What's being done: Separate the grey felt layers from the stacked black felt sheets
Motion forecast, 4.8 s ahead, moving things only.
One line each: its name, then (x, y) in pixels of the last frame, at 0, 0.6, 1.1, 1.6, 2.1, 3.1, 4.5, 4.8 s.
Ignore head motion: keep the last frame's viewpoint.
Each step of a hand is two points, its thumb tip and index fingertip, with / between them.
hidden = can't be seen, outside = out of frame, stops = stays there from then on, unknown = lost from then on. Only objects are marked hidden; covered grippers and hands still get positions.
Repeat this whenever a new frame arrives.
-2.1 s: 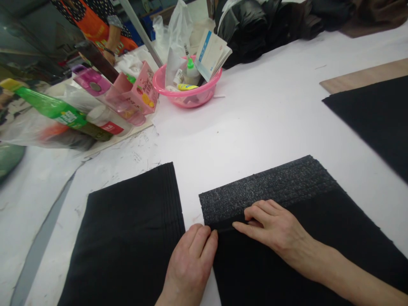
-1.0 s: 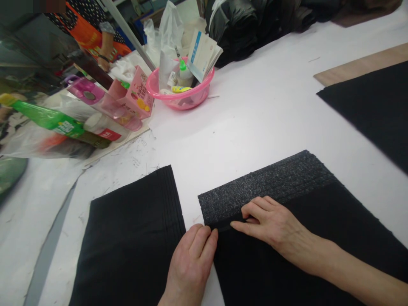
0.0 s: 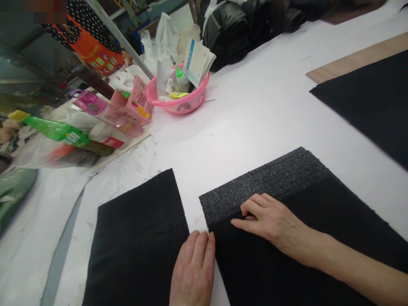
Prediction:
black fabric sheet: (300, 268) (303, 270) (302, 270) (302, 271) (302, 271) (309, 274) (305, 266) (304, 265)
left hand: (201, 253)/(211, 235) (202, 249)/(200, 229) (218, 247)/(220, 231) (215, 255)/(221, 231) (216, 256)/(224, 229) (222, 252)/(229, 225) (229, 239)/(242, 216) (235, 238)/(247, 215)
right hand: (246, 220)/(230, 222) (246, 219)/(232, 222) (246, 219)/(232, 222) (247, 219)/(233, 222) (246, 219)/(233, 222) (250, 219)/(241, 221) (261, 213)/(249, 214) (267, 211)/(256, 213)

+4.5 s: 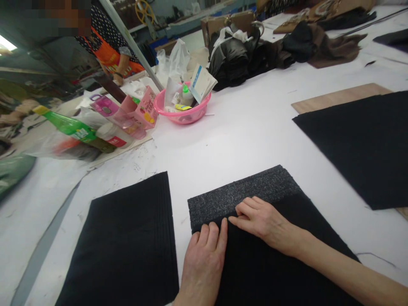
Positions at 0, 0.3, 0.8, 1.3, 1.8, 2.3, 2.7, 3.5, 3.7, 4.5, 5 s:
black fabric sheet: (268, 268) (267, 267) (266, 261) (265, 260) (272, 258) (269, 255) (271, 255) (270, 244) (271, 243) (284, 240) (288, 237)
left hand: (209, 241)/(223, 221) (214, 240)/(227, 221) (214, 238)/(232, 218) (223, 231)/(238, 215) (233, 230)/(245, 212) (234, 231)/(248, 212) (242, 227)/(255, 211) (241, 226)/(260, 209) (241, 225)/(260, 210) (251, 218)/(270, 202) (254, 213)/(277, 201)
right hand: (238, 218)/(229, 219) (244, 218)/(234, 219) (257, 214)/(246, 214) (257, 213)/(247, 214) (262, 207)/(254, 211) (273, 207)/(261, 208) (272, 207)/(260, 207) (296, 195)/(282, 200) (296, 195)/(281, 199) (299, 192)/(287, 195) (303, 190)/(293, 193)

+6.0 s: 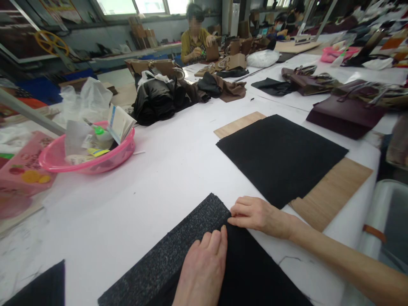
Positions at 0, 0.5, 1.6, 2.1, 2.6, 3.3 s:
black fabric sheet: (229, 282) (232, 279) outside outside outside outside
left hand: (207, 254)/(223, 227) (215, 247)/(228, 226) (224, 255)/(222, 233) outside outside outside
right hand: (235, 219)/(232, 224) (237, 216)/(233, 221) (251, 228)/(235, 221) (251, 225)/(235, 220) (226, 237)/(223, 237) (230, 261)/(240, 261)

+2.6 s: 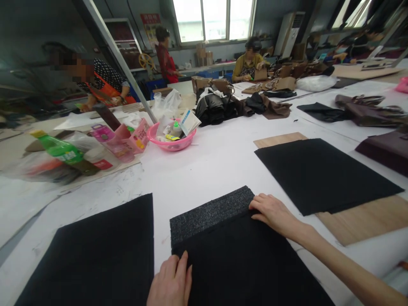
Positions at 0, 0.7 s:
black fabric sheet: (245, 272) (244, 284)
right hand: (254, 216)/(252, 213) (261, 218)/(267, 222)

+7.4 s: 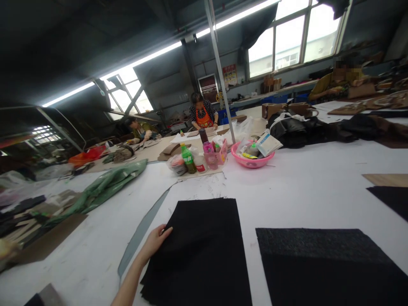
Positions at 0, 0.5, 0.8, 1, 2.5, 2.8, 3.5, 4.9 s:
left hand: (175, 228)/(172, 234) (170, 241)/(164, 246) (169, 241)/(168, 246) (168, 247)/(171, 248) (171, 254)/(174, 254) (169, 254)/(174, 253) (170, 254)/(175, 254) (174, 257)/(175, 256)

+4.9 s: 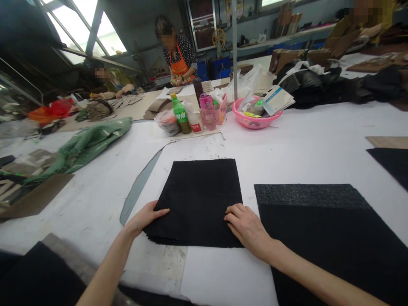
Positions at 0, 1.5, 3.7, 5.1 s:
black fabric sheet: (331, 247) (331, 247) (331, 247) (344, 242)
left hand: (172, 209)/(173, 208) (180, 256)/(186, 244) (218, 182)/(220, 173) (266, 211)/(273, 204)
right hand: (230, 222)/(226, 224) (231, 230)/(223, 232) (237, 205)/(228, 204) (289, 209)/(290, 209)

